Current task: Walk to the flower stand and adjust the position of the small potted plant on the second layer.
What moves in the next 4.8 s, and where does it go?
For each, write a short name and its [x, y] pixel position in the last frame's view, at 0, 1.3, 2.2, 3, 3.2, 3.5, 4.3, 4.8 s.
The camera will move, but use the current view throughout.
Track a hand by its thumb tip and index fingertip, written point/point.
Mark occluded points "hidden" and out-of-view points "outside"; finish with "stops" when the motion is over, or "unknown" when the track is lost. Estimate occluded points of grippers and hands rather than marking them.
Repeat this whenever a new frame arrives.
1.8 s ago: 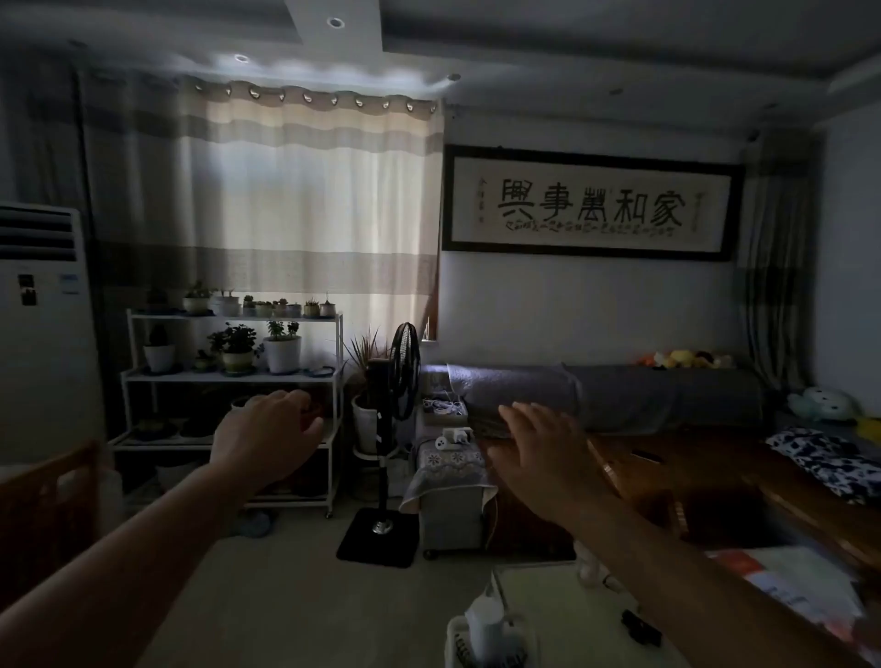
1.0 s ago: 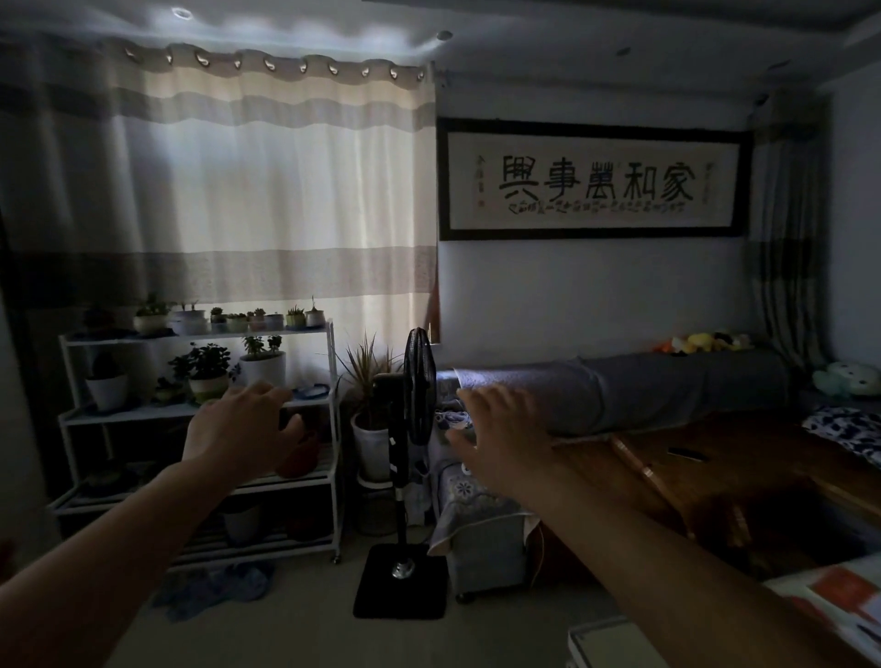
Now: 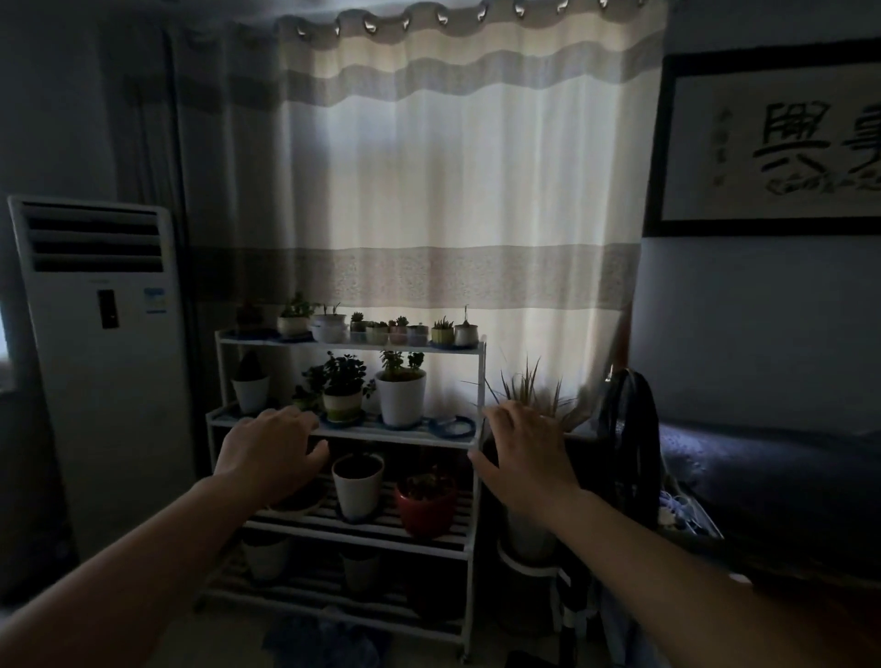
left hand: [329, 431]/[316, 417] [277, 361]/[270, 360] [253, 356]/[252, 356] [275, 385]/[274, 387] [282, 396]/[283, 395] [287, 404]/[286, 400] stops
right hand: [471, 445]/[484, 409] [329, 355]/[335, 344] [277, 359]/[283, 352] [284, 392]/[292, 392] [289, 402]/[303, 401] [295, 407]/[305, 407] [292, 411]/[304, 407] [284, 408]/[302, 408]

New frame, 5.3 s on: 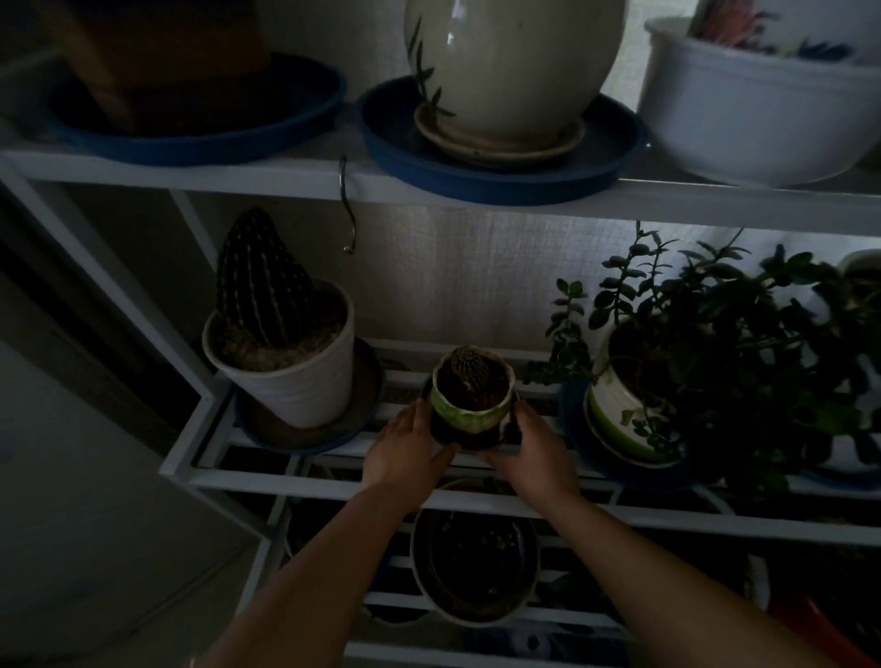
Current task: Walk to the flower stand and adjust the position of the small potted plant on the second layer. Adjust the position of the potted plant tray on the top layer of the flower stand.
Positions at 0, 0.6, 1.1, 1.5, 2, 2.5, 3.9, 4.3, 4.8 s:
beige potted plant on blue tray: [507, 80] [507, 80] [507, 80] [507, 80] [505, 82] [495, 76] [476, 74] stops
left hand: [459, 437]/[421, 388] [472, 411]/[424, 343] [457, 224]/[297, 64] [496, 156]/[336, 59] [482, 185]/[350, 117] [466, 167]/[352, 116] [646, 323]/[565, 216] outside outside
right hand: [477, 445]/[495, 413] [484, 434]/[512, 372] [584, 194]/[687, 96] [557, 182]/[642, 121] [555, 176]/[634, 123] [534, 172]/[616, 115] [724, 289]/[764, 220] outside outside

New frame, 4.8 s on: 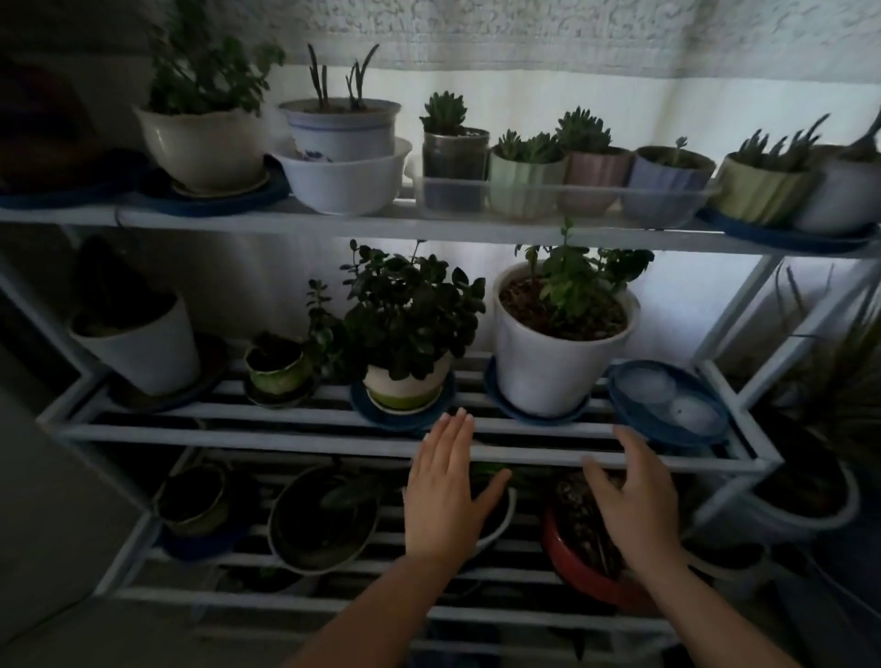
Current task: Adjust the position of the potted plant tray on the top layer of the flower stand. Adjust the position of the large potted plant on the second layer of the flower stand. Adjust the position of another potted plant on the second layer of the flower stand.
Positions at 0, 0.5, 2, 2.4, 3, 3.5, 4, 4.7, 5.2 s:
left hand: [506, 466]/[469, 416] [517, 416]/[490, 396] [520, 411]/[489, 401] [520, 412]/[492, 402] [525, 418]/[495, 409] [527, 417]/[494, 408] [484, 460]/[457, 432] [328, 513]/[303, 484] [349, 430]/[332, 405]
right hand: [585, 460]/[615, 428] [580, 426]/[603, 412] [573, 411]/[586, 410] [573, 410]/[586, 408] [572, 417]/[586, 412] [574, 419]/[588, 415] [565, 463]/[582, 434] [441, 525]/[467, 485] [431, 445]/[463, 423]

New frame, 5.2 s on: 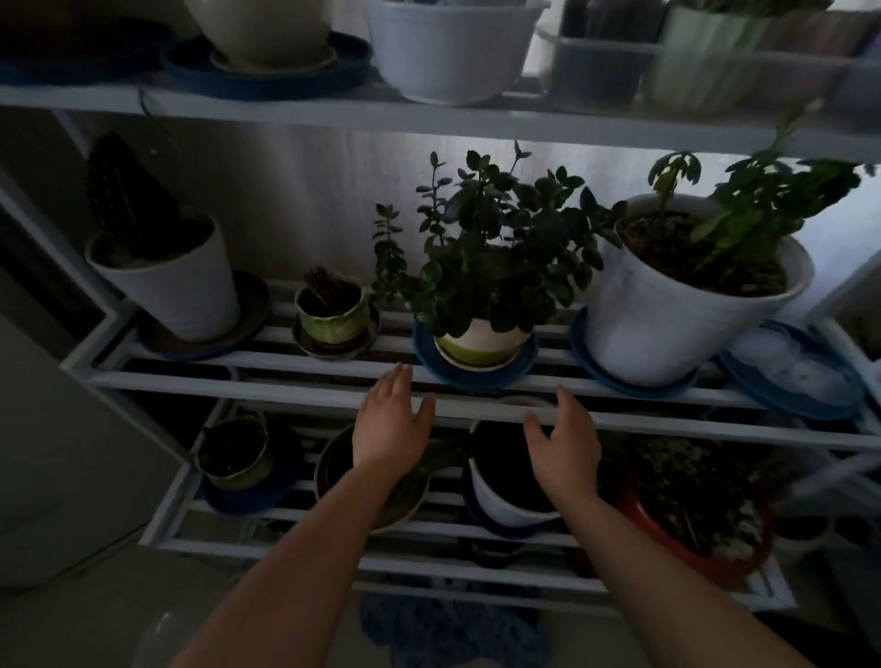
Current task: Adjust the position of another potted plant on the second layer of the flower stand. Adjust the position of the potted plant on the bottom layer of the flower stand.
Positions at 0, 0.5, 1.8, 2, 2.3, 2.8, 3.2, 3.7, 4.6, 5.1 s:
left hand: [432, 389]/[406, 358] [438, 359]/[412, 348] [373, 417]/[366, 386] [335, 526]/[319, 492] [348, 606]/[316, 567] [416, 585]/[386, 530] [571, 603]/[519, 548] [706, 594]/[630, 545] [694, 540]/[636, 513] [698, 541]/[638, 519]
right hand: [527, 409]/[561, 384] [515, 368]/[535, 369] [512, 428]/[534, 395] [506, 533]/[530, 506] [494, 616]/[527, 618] [592, 605]/[634, 565] [765, 642]/[805, 609] [799, 612]/[821, 575] [766, 561]/[752, 530] [750, 551]/[753, 526]

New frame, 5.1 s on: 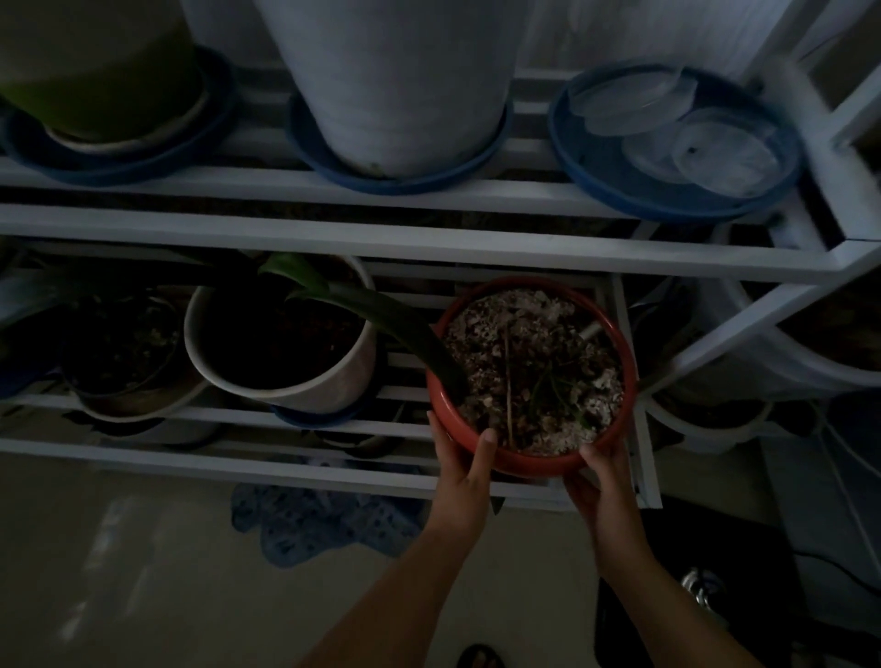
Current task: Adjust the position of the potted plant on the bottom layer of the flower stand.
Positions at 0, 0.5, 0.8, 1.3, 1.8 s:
left hand: [493, 429]/[433, 400] [497, 422]/[438, 391] [471, 401]/[430, 369] [492, 416]/[442, 381] [496, 414]/[446, 376]
right hand: [581, 442]/[599, 408] [582, 437]/[601, 407] [557, 438]/[584, 409] [580, 428]/[593, 398] [582, 428]/[593, 403]

